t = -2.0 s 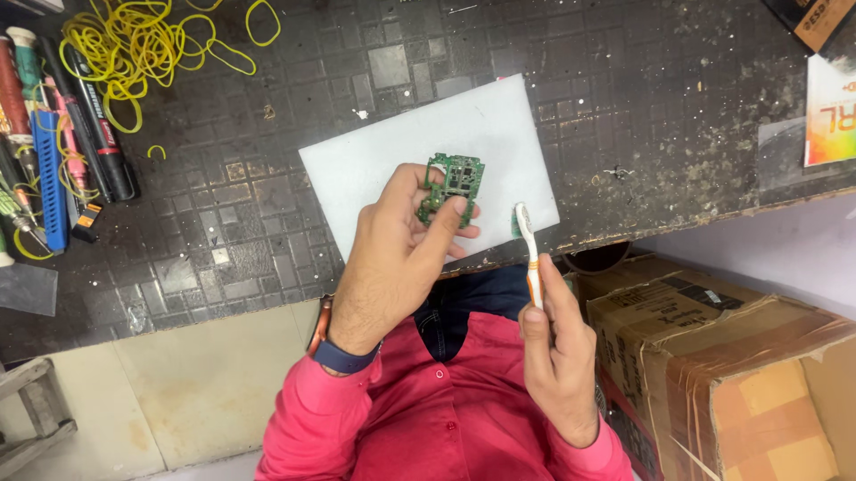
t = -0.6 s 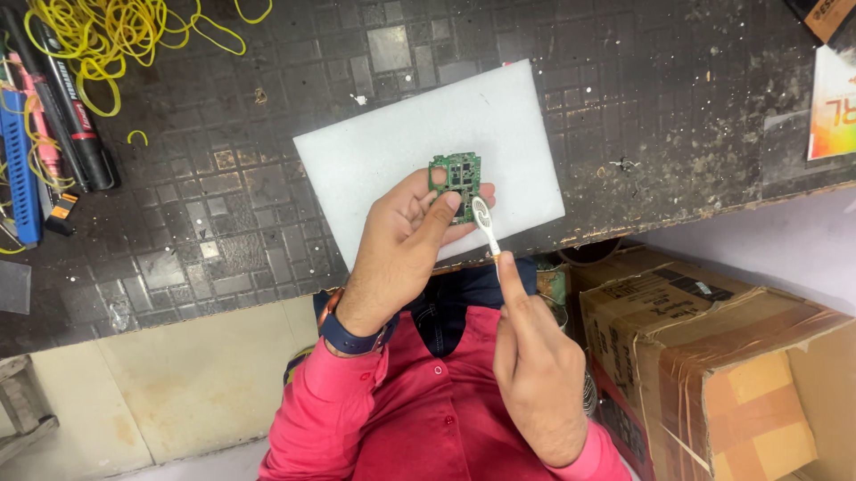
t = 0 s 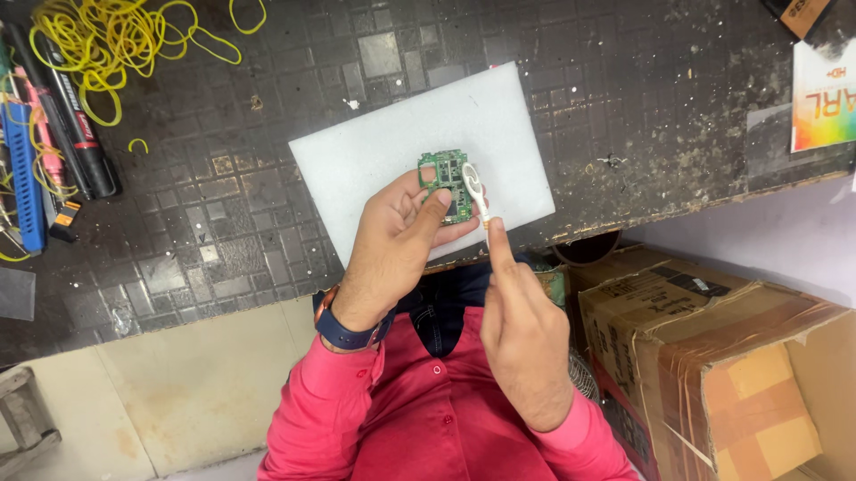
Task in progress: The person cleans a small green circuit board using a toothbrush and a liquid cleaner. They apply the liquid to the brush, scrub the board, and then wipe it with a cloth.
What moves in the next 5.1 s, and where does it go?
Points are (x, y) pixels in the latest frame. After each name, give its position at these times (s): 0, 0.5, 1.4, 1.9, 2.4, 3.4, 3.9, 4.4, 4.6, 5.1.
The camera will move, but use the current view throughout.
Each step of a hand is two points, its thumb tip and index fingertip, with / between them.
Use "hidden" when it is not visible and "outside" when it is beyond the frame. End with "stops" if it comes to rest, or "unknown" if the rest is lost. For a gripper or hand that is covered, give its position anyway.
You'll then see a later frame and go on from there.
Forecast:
white and orange toothbrush: (486, 218) (481, 230) (482, 241) (477, 246) (476, 241) (495, 236) (468, 215) (451, 222) (443, 232) (449, 218)
left hand: (445, 192)/(466, 177) (445, 193)/(466, 178) (441, 192)/(465, 175) (435, 191)/(458, 172) (433, 190)/(455, 171) (428, 184)/(457, 163) (431, 192)/(454, 158) (438, 200)/(455, 156) stops
right hand: (498, 291)/(500, 226) (487, 295)/(495, 233) (487, 311)/(498, 243) (484, 312)/(493, 241) (483, 304)/(490, 233) (501, 299)/(511, 236) (478, 278)/(476, 219) (466, 277)/(460, 214) (463, 284)/(455, 221) (465, 276)/(458, 215)

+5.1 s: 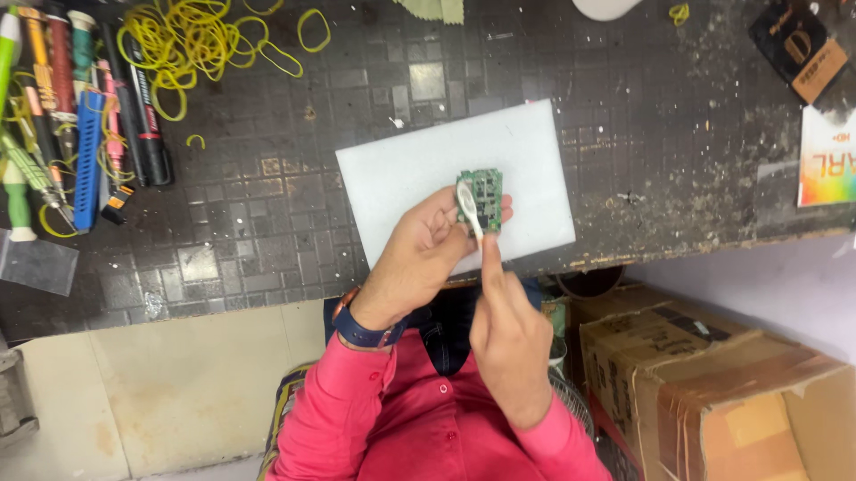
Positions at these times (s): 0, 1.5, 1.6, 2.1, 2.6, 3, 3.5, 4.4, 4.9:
white and orange toothbrush: (480, 239) (489, 254) (486, 252) (487, 259) (489, 246) (490, 259) (489, 244) (521, 255) (518, 236)
left hand: (470, 225)/(492, 187) (470, 224)/(490, 185) (472, 223)/(491, 185) (471, 216)/(492, 181) (472, 228)/(493, 186) (472, 220)/(494, 181) (470, 225)/(491, 185) (469, 223)/(490, 182) (466, 207)/(496, 188)
right hand: (488, 295)/(490, 237) (500, 322)/(503, 256) (497, 321)/(501, 257) (497, 324)/(500, 253) (499, 322)/(506, 255) (502, 319)/(507, 246) (506, 314)/(506, 244) (529, 317)/(533, 251) (526, 300)/(531, 237)

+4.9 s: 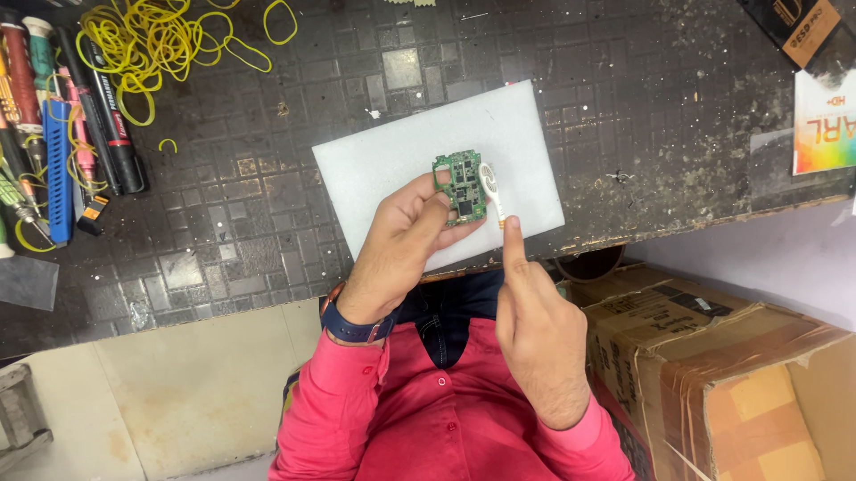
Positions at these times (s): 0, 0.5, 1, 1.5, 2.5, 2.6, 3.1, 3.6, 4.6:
small green circuit board: (460, 187) (461, 186) (458, 182) (459, 178) (447, 177) (447, 176) (447, 176) (451, 178) (459, 186)
white and orange toothbrush: (502, 222) (502, 220) (470, 244) (472, 245) (490, 252) (490, 246) (482, 247) (487, 250) (480, 248)
left hand: (446, 196)/(476, 174) (448, 193)/(477, 174) (442, 190)/(471, 164) (442, 191)/(471, 164) (433, 198)/(460, 160) (434, 194)/(461, 159) (432, 189)/(458, 161) (435, 192)/(463, 164) (443, 198)/(473, 174)
right hand: (514, 287)/(514, 222) (514, 285)/(512, 218) (488, 302)/(483, 238) (487, 304)/(485, 237) (498, 305)/(504, 247) (498, 300)/(504, 241) (489, 296)/(492, 237) (496, 302)/(497, 245) (492, 299)/(489, 239)

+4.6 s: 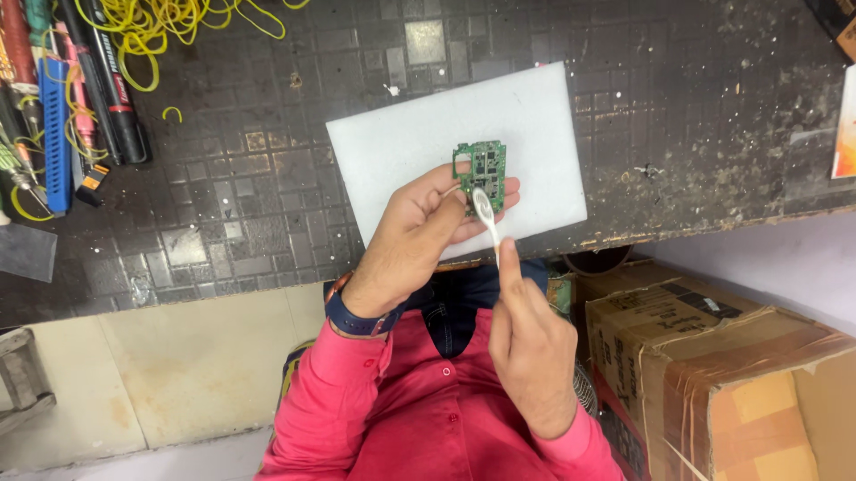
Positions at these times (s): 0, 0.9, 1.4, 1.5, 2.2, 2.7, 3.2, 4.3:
small green circuit board: (480, 178) (476, 174) (478, 175) (480, 175) (490, 189) (494, 195) (500, 205) (527, 310)
white and orange toothbrush: (498, 244) (530, 241) (522, 224) (522, 223) (522, 230) (534, 207) (596, 258) (625, 222)
left hand: (463, 190)/(496, 166) (459, 190)/(484, 153) (466, 195)/(486, 157) (468, 197)/(488, 159) (478, 208)/(498, 167) (485, 210)/(514, 187) (477, 210)/(512, 184) (473, 338)/(510, 273)
right hand: (506, 297)/(509, 236) (529, 294)/(550, 236) (526, 279)/(540, 217) (527, 280)/(541, 218) (524, 282)/(537, 221) (543, 263)/(549, 203) (536, 276)/(562, 235) (577, 303)/(571, 256)

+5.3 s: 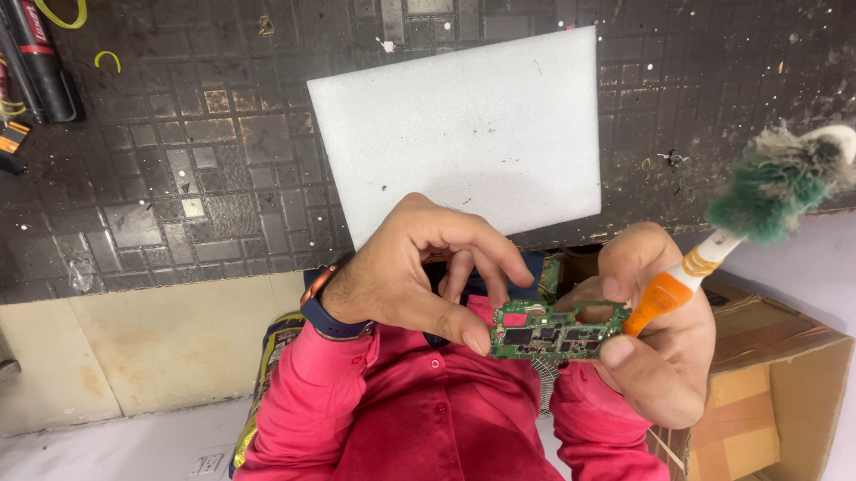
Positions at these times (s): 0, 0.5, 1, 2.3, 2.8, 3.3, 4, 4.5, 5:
small green circuit board: (558, 331) (555, 327) (516, 198) (490, 165) (489, 169) stops
white and orange toothbrush: (704, 258) (703, 244) (594, 105) (552, 192) (523, 210) (510, 237) (513, 209) (497, 228) (503, 225)
left hand: (485, 345)/(513, 276) (484, 339)/(510, 275) (481, 190)/(496, 170) (485, 193)/(491, 128) (486, 195)/(483, 144) (488, 191)/(484, 139) (453, 200)/(486, 136) stops
right hand: (617, 341)/(621, 286) (610, 329)/(619, 278) (555, 193)/(561, 159) (558, 258)/(576, 205) (523, 277)/(531, 220) (513, 285)/(522, 226) (517, 272)/(523, 215) (509, 282)/(517, 230) (509, 282)/(512, 230)

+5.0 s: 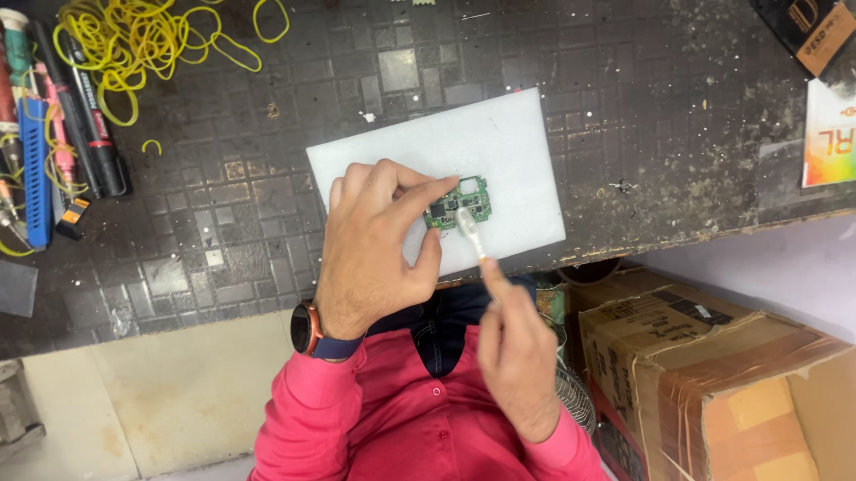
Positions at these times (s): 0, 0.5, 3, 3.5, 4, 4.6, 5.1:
white and orange toothbrush: (481, 257) (486, 255) (368, 257) (393, 300) (466, 353) (459, 335) (457, 345)
white bottle of liquid cleaner: hidden hidden hidden (568, 250) (579, 340) (559, 326) (617, 288)
white bottle cap: hidden hidden hidden (766, 278) outside (690, 33) (700, 35)
left hand: (431, 235)/(452, 181) (430, 233)/(449, 180) (355, 212)/(372, 224) (486, 335)/(415, 303) (550, 409)/(477, 360) (537, 394)/(467, 336) (477, 342)/(494, 298)

